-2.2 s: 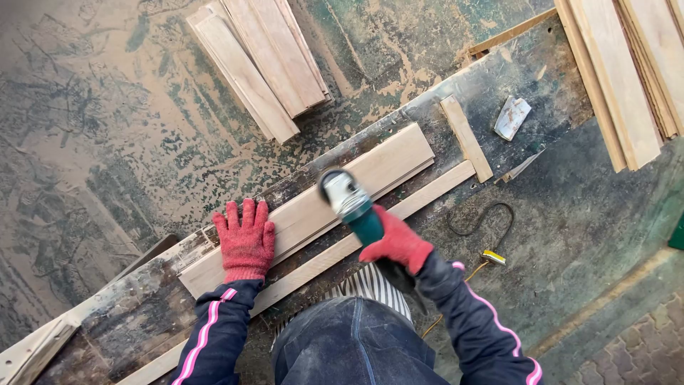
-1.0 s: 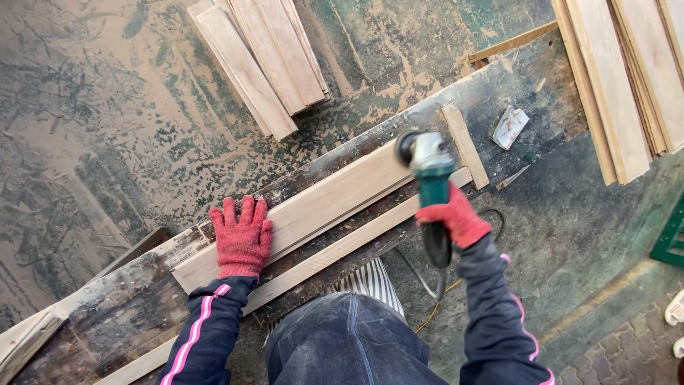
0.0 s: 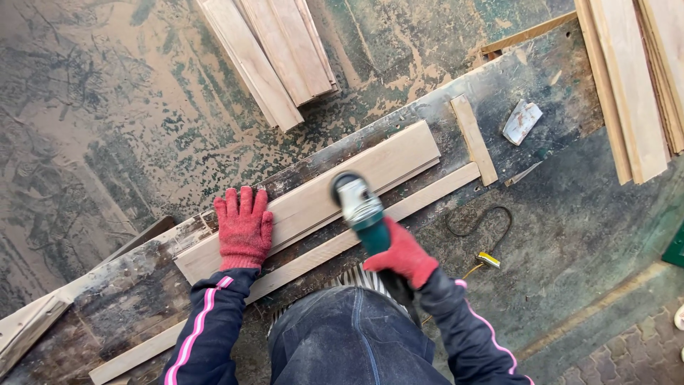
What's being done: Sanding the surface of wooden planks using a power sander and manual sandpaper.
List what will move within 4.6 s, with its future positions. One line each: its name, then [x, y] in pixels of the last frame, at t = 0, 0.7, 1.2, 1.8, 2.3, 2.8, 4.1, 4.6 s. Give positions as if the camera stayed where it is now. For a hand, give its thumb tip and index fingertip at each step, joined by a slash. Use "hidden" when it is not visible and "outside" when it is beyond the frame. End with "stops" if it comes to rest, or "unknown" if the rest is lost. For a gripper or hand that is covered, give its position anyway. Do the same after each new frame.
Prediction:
teal angle grinder sander: [370, 227] [446, 172] [320, 240] [410, 206] [393, 224] [354, 225] [528, 265] [541, 268]
light wooden plank: [309, 204] [310, 202] [314, 201] [313, 203] [313, 201] [315, 204] [342, 121] [267, 206]
left hand: [270, 213]/[262, 192] [268, 212]/[263, 191] [250, 214]/[235, 192] [272, 210]/[265, 194] [269, 212]/[264, 195] [272, 214]/[267, 198] [348, 142]/[320, 144] [259, 216]/[261, 211]
right hand: [359, 273]/[366, 222] [428, 201]/[439, 171] [313, 287]/[317, 227] [387, 238]/[401, 206] [376, 262]/[388, 223] [345, 267]/[352, 214] [516, 286]/[517, 249] [530, 290]/[532, 248]

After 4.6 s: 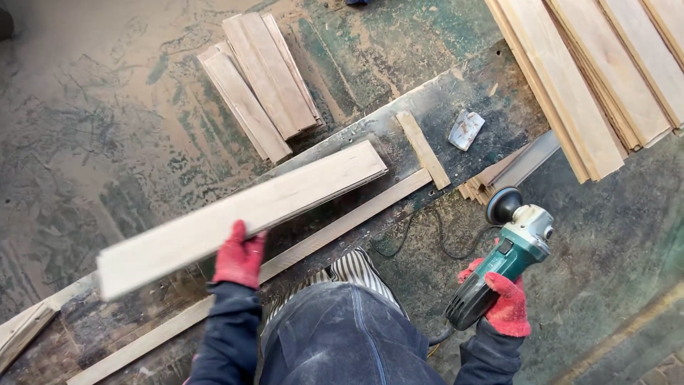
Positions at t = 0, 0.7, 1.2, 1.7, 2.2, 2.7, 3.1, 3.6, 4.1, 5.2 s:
teal angle grinder sander: [504, 260] [486, 258] [387, 227] [301, 231] [369, 182] [339, 196] [370, 176] [344, 198] [404, 154] [394, 160]
light wooden plank: [244, 218] [297, 202] [311, 185] [314, 182] [318, 185] [317, 185] [316, 185] [314, 187] [317, 184] [319, 183]
left hand: [235, 227]/[240, 224] [280, 239]/[256, 200] [228, 197]/[217, 187] [234, 197]/[216, 188] [233, 198]/[216, 191] [233, 198]/[217, 192] [233, 198]/[216, 192] [234, 198]/[218, 192] [239, 196]/[221, 187] [240, 200]/[225, 189]
right hand: [491, 282]/[497, 242] [473, 285]/[480, 242] [366, 256]/[378, 231] [287, 270]/[304, 229] [352, 213]/[367, 184] [323, 232]/[336, 197] [353, 207]/[368, 173] [328, 235]/[342, 198] [390, 186]/[398, 159] [378, 193]/[391, 161]

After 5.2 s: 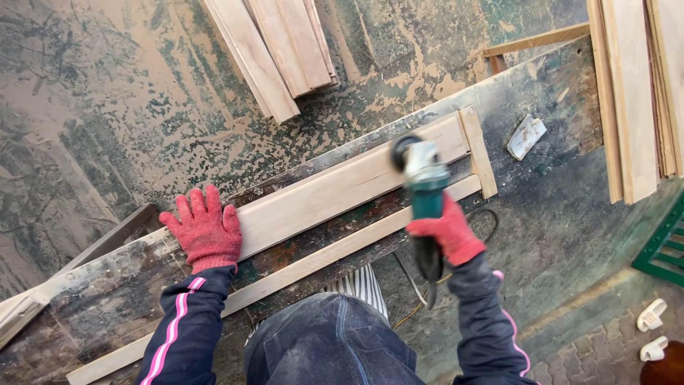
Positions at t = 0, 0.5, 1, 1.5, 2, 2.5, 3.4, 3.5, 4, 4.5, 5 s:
teal angle grinder sander: [425, 197] [459, 184] [386, 219] [396, 215] [482, 170] [368, 229] [358, 234] [327, 249] [409, 220] [298, 258] [463, 181]
right hand: [404, 232]/[419, 195] [429, 211]/[448, 180] [366, 261]/[376, 217] [376, 258]/[386, 216] [455, 198]/[469, 172] [346, 271]/[357, 228] [338, 276]/[354, 229] [314, 292]/[327, 239] [387, 248]/[408, 218] [291, 300]/[301, 240] [439, 209]/[452, 181]

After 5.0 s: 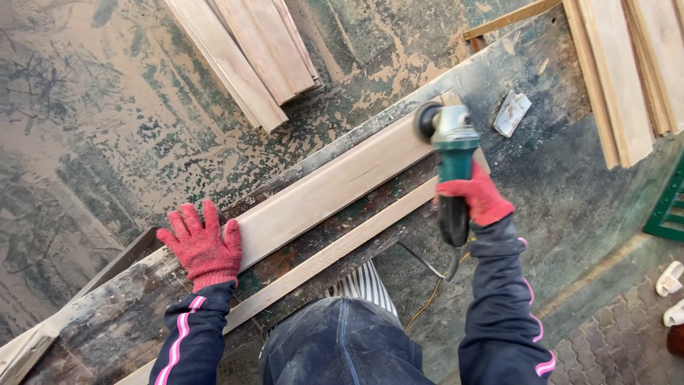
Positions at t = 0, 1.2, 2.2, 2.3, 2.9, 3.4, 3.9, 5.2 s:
teal angle grinder sander: [454, 163] [408, 201] [606, 269] [618, 260] [547, 104] [551, 88] [561, 40] [561, 40]
light wooden plank: [318, 192] [304, 186] [249, 191] [249, 191] [249, 191] [249, 191] [249, 191] [346, 168]
folded sandpaper piece: [511, 113] [511, 113] [511, 113] [511, 113] [491, 120] [472, 169] [465, 191] [355, 159]
left hand: [235, 222]/[208, 204] [218, 227]/[208, 205] [567, 269]/[564, 260] [567, 260]/[574, 247] [466, 134]/[463, 132] [451, 184]/[442, 180] [443, 189]/[436, 186] [326, 162]/[308, 141]
right hand: [435, 194]/[445, 164] [390, 226]/[403, 192] [570, 309]/[527, 279] [573, 303]/[535, 278] [528, 148]/[554, 108] [516, 119]/[544, 86] [465, 207]/[470, 175] [367, 161]/[361, 151]

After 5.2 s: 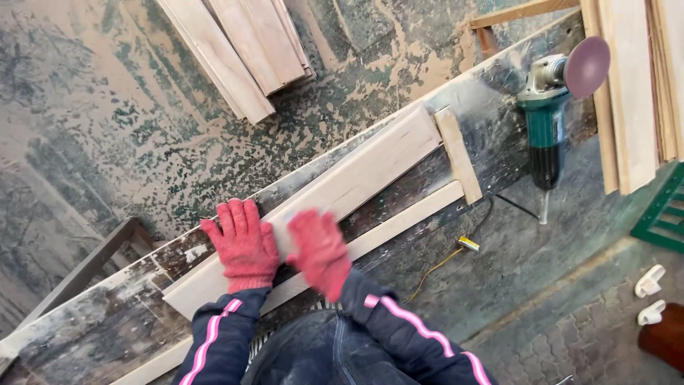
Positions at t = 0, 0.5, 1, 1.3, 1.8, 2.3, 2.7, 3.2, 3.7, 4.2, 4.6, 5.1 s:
folded sandpaper piece: [299, 227] [319, 221] [412, 156] [315, 229] [352, 164] [394, 113] [389, 149] [419, 130] [425, 133] [425, 129] [430, 133] [412, 140]
right hand: [321, 215]/[316, 204] [336, 230]/[325, 209] [396, 177]/[399, 159] [326, 237]/[322, 214] [344, 183]/[344, 164] [363, 145]/[384, 117] [353, 176]/[380, 151] [378, 153]/[415, 135] [414, 146]/[424, 131] [412, 139]/[422, 128] [417, 141]/[427, 133] [382, 159]/[400, 144]

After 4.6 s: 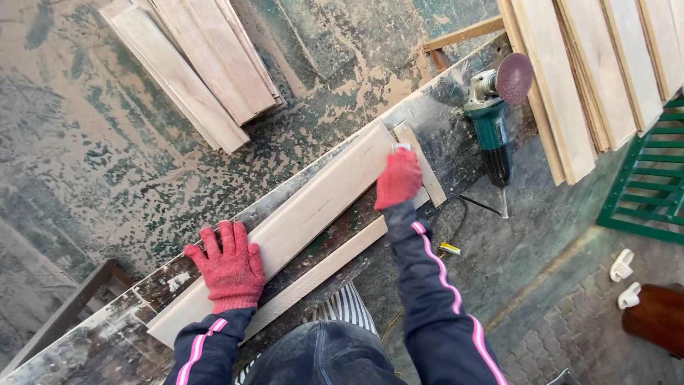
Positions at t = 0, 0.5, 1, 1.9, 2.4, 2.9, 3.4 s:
light wooden plank: [278, 234] [277, 240] [282, 237] [279, 263] [276, 256] [280, 255] [285, 246]
folded sandpaper piece: [401, 150] [385, 156] hidden hidden hidden [387, 169] [368, 165]
left hand: [254, 245]/[239, 225] [256, 250]/[239, 230] [251, 254]/[233, 232] [197, 336]/[177, 311] [191, 333]/[172, 310] [195, 332]/[174, 308] [202, 323]/[182, 299]
right hand: [390, 157]/[398, 149] [359, 177]/[375, 161] [332, 190]/[356, 164] [330, 227]/[345, 207] [314, 231]/[334, 203] [348, 197]/[371, 173] [325, 206]/[347, 176]

